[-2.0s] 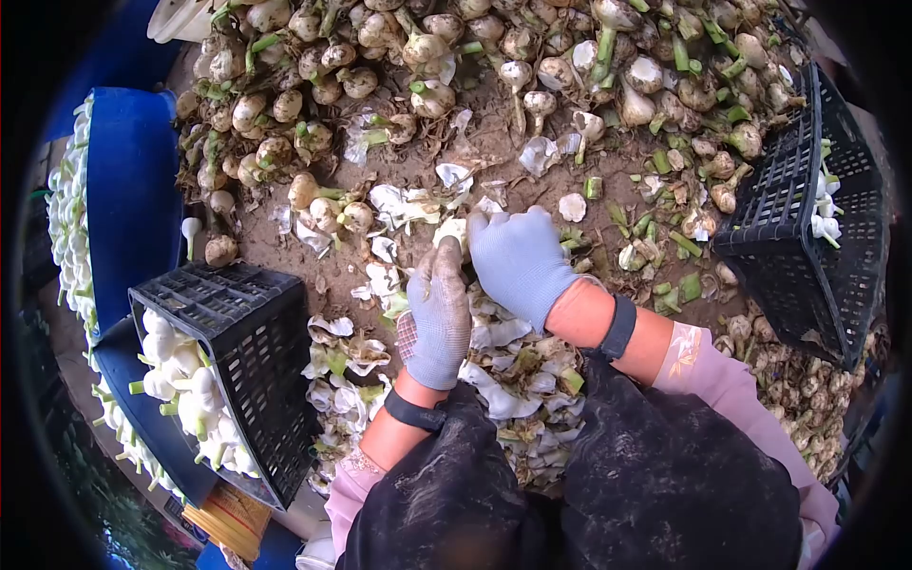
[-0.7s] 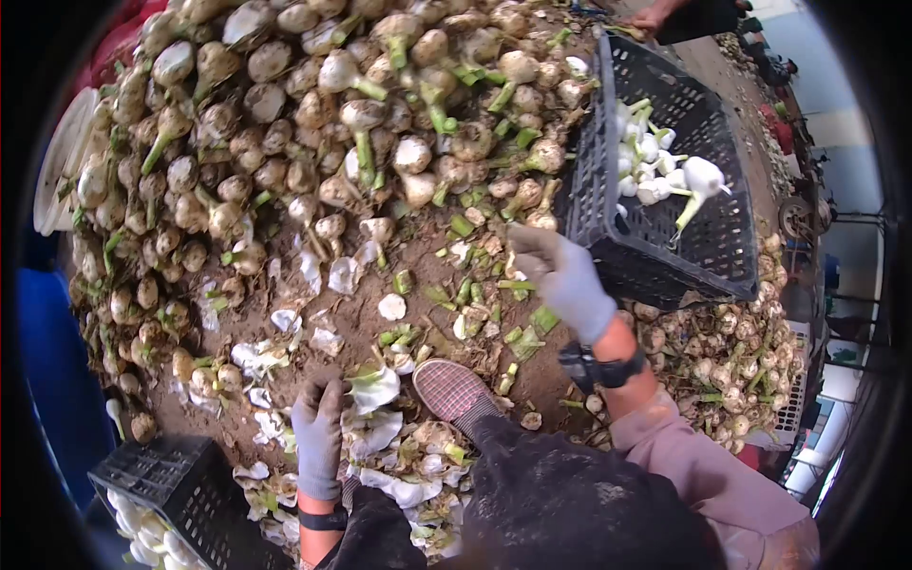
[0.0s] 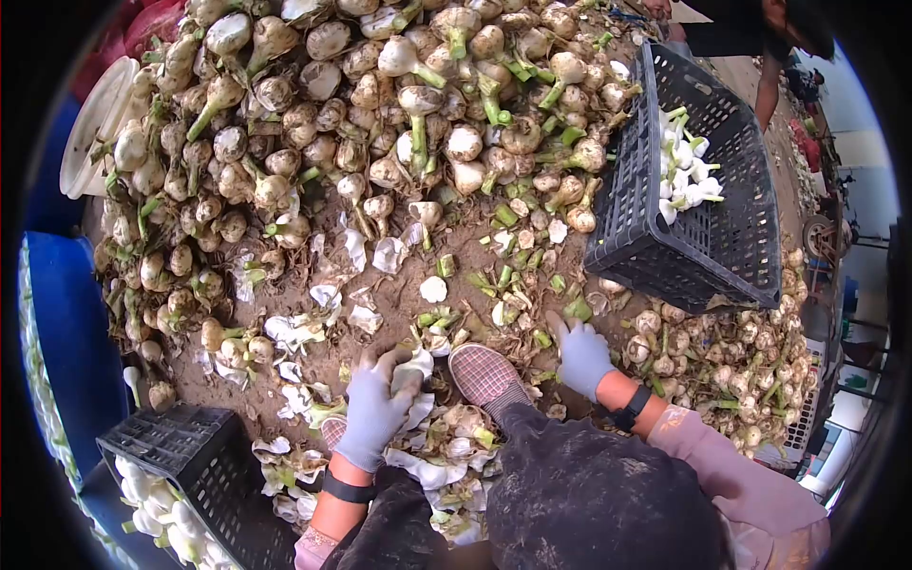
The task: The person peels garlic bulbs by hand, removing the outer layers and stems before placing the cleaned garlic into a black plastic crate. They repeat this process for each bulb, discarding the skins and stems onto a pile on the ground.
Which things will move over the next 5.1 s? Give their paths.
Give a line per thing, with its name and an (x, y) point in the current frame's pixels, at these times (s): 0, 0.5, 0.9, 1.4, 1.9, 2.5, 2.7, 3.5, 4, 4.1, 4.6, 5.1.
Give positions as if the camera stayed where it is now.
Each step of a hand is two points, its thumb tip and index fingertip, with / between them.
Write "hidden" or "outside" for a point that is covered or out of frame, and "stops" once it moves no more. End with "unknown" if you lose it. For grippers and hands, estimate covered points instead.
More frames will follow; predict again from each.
garlic bulb with thick green stem: hidden (374, 345) (362, 355) (348, 348) (358, 366) (339, 342) (520, 232) hidden hidden hidden hidden hidden
tan garlic bulb with green stem: (214, 335) (214, 335) (214, 335) (214, 335) (214, 335) (214, 335) (214, 335) (375, 347) (360, 352) (358, 352) (357, 352) (367, 379)
left hand: (413, 372)/(404, 357) (399, 358)/(361, 316) (386, 366)/(355, 324) (377, 366)/(366, 344) (333, 351)/(338, 341) (309, 356)/(315, 336) (228, 346)/(218, 338) (381, 367)/(341, 327) (367, 376)/(341, 335) (363, 377)/(339, 336) (310, 362)/(330, 334) (319, 357)/(313, 344)
right hand: (556, 357)/(557, 318) (386, 316)/(380, 311) (371, 337)/(379, 353) (369, 344)/(360, 331) (400, 343)/(398, 325) (423, 353)/(383, 310) (535, 263)/(477, 195) (367, 334)/(375, 353) (362, 344)/(366, 360) (362, 350)/(365, 364) (387, 347)/(380, 333) (372, 393)/(365, 390)

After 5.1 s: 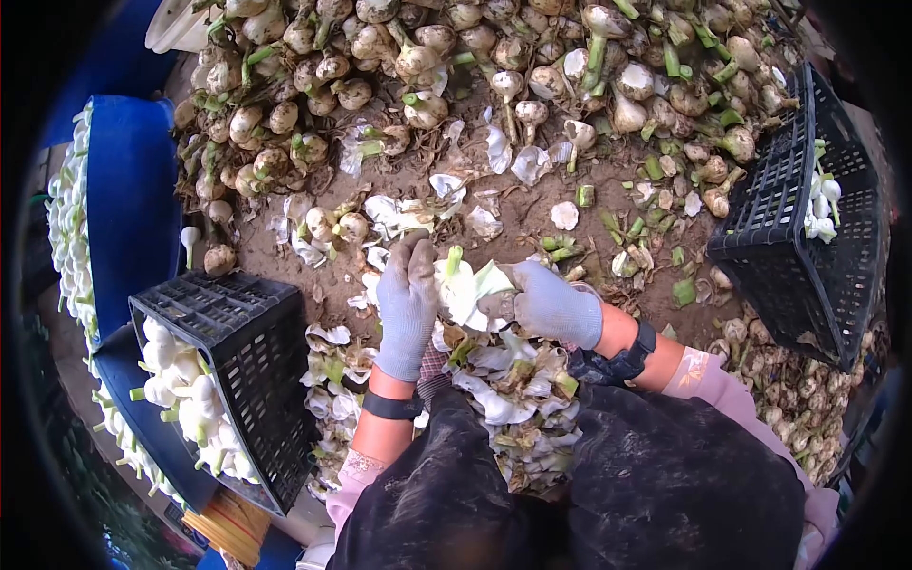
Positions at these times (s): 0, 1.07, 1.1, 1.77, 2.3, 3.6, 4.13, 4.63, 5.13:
tan garlic bulb with green stem: (459, 289) (723, 184) (796, 184) hidden hidden hidden hidden hidden hidden
garlic bulb with green stem: (321, 224) (321, 224) (321, 224) (468, 266) (474, 269) (473, 279) (471, 275) (494, 277) (430, 255)
left hand: (429, 248)/(421, 234) (348, 233)/(327, 208) (327, 232)/(303, 210) (498, 290)/(470, 233) (499, 290)/(477, 236) (496, 285)/(474, 241) (501, 294)/(476, 237) (479, 262)/(486, 242) (399, 238)/(440, 237)
right hand: (479, 304)/(470, 299) (731, 248)/(679, 145) (806, 250)/(751, 131) (494, 244)/(504, 272) (495, 248)/(509, 274) (503, 284)/(504, 277) (525, 289)/(529, 278) (530, 259)/(517, 242) (555, 306)/(532, 250)

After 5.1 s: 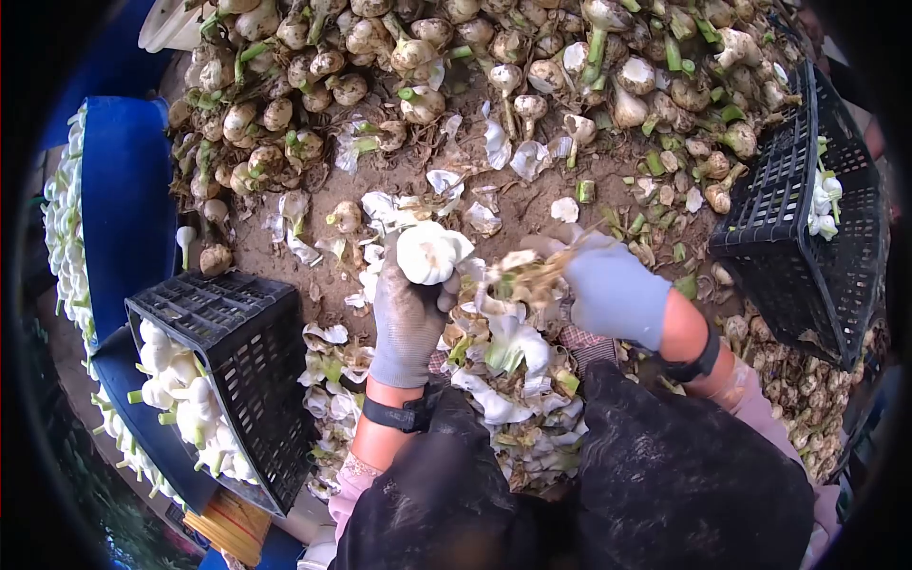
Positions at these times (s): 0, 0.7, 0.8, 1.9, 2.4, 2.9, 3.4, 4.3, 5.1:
small garlic bulb: (346, 217) (399, 205) (413, 202) (489, 246) (478, 242) (488, 251) (469, 205) hidden hidden
small garlic bulb with short stem: (580, 130) (580, 130) (580, 130) (580, 130) (580, 130) (580, 130) (580, 130) (510, 242) (492, 253)
left hand: (395, 236)/(437, 234) (337, 206)/(329, 185) (409, 215)/(399, 181) (503, 263)/(492, 221) (440, 226)/(468, 201) (494, 242)/(484, 225) (438, 207)/(455, 181) (519, 256)/(512, 200) (465, 229)/(509, 233)
right hand: (555, 305)/(532, 248) (552, 211)/(533, 188) (497, 209)/(482, 215) (511, 241)/(502, 240) (514, 256)/(511, 231) (505, 271)/(499, 261) (560, 377)/(537, 365) (520, 225)/(514, 226) (539, 262)/(531, 233)

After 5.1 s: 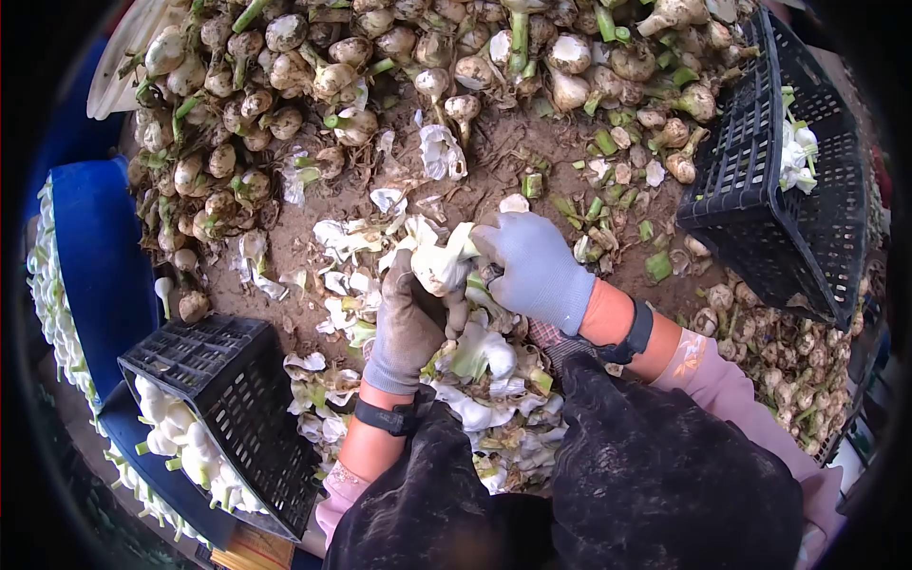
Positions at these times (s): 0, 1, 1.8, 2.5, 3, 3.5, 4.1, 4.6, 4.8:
small garlic bulb with short stem: (439, 266) (394, 271) (730, 205) hidden hidden hidden hidden hidden hidden
small garlic bulb with thin stem: (462, 108) (462, 108) (462, 108) (431, 237) (434, 251) (431, 257) (450, 258) (431, 255) (437, 260)
left hand: (398, 253)/(448, 246) (402, 268)/(398, 247) (606, 295)/(562, 177) (439, 254)/(418, 214) (446, 268)/(421, 226) (391, 247)/(440, 226) (467, 273)/(441, 217) (455, 267)/(428, 220) (435, 273)/(450, 252)
right hand: (484, 270)/(473, 242) (501, 412)/(489, 405) (497, 249)/(474, 230) (476, 219)/(451, 192) (461, 251)/(450, 253) (477, 249)/(471, 229) (470, 241)/(474, 243) (460, 253)/(456, 245) (460, 261)/(457, 249)

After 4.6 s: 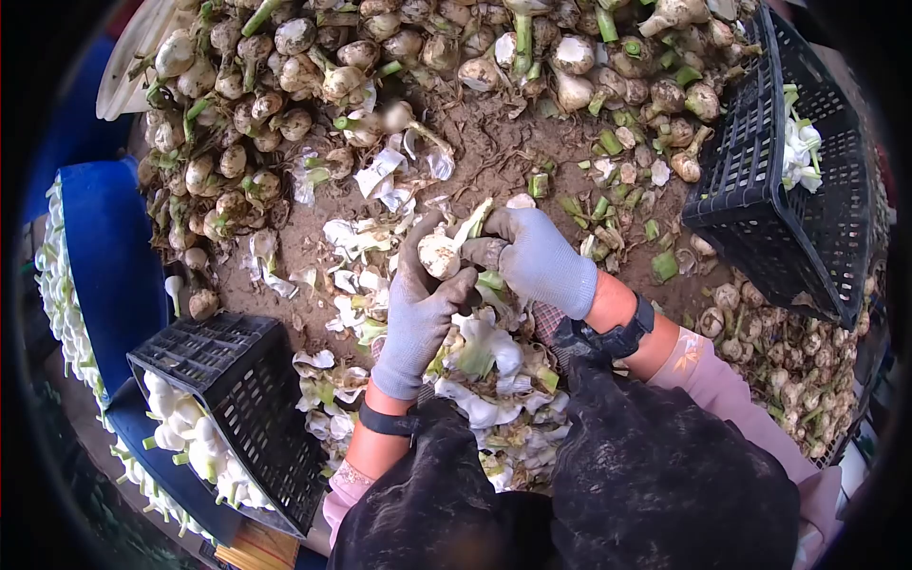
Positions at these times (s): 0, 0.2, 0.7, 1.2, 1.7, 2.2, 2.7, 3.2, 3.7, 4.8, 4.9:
small garlic bulb with thin stem: (439, 254) (444, 259) (453, 275) (442, 271) (462, 273) (467, 289) (454, 272) (436, 271) (433, 263) hidden (857, 180)
left hand: (462, 265)/(435, 219) (443, 270)/(457, 250) (481, 291)/(453, 244) (476, 286)/(448, 250) (482, 288)/(469, 246) (475, 308)/(455, 242) (473, 282)/(449, 248) (433, 279)/(421, 228) (422, 279)/(413, 218) (455, 233)/(447, 202) (471, 237)/(466, 207)
right hand: (467, 251)/(463, 243) (467, 258)/(464, 247) (510, 194)/(489, 169) (503, 199)/(493, 177) (486, 235)/(485, 211) (499, 285)/(485, 269) (489, 282)/(486, 250) (513, 227)/(501, 186) (504, 218)/(505, 190) (742, 144)/(713, 76) (619, 116)/(614, 86)

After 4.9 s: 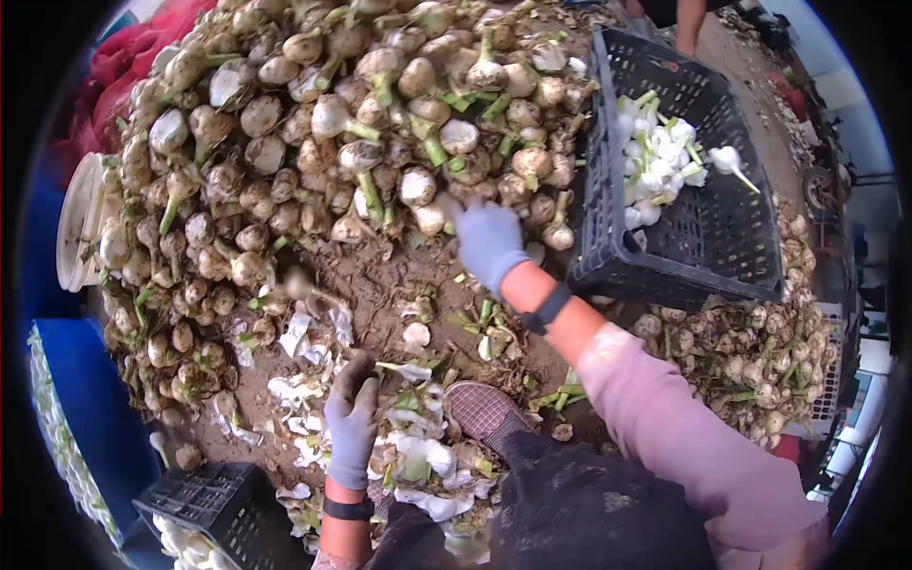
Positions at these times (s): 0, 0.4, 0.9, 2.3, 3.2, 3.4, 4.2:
small garlic bulb with thin stem: (725, 160) (676, 205) hidden hidden hidden hidden hidden
garlic bulb with short green stem: hidden (384, 368) (373, 390) (367, 401) hidden hidden hidden
garlic bulb with white cut base: (418, 187) (418, 187) (418, 187) (418, 187) (408, 213) (356, 379) (362, 393)
left hand: (370, 379)/(363, 353) (394, 376)/(365, 335) (386, 404)/(360, 369) (355, 398)/(349, 382) (357, 372)/(354, 351) (366, 380)/(354, 351) (393, 408)/(346, 365)
right hand: (471, 227)/(460, 200) (401, 330)/(389, 323) (386, 382)/(386, 388) (378, 405)/(374, 397) (408, 233)/(404, 196) (383, 369)/(360, 339) (368, 373)/(384, 392)

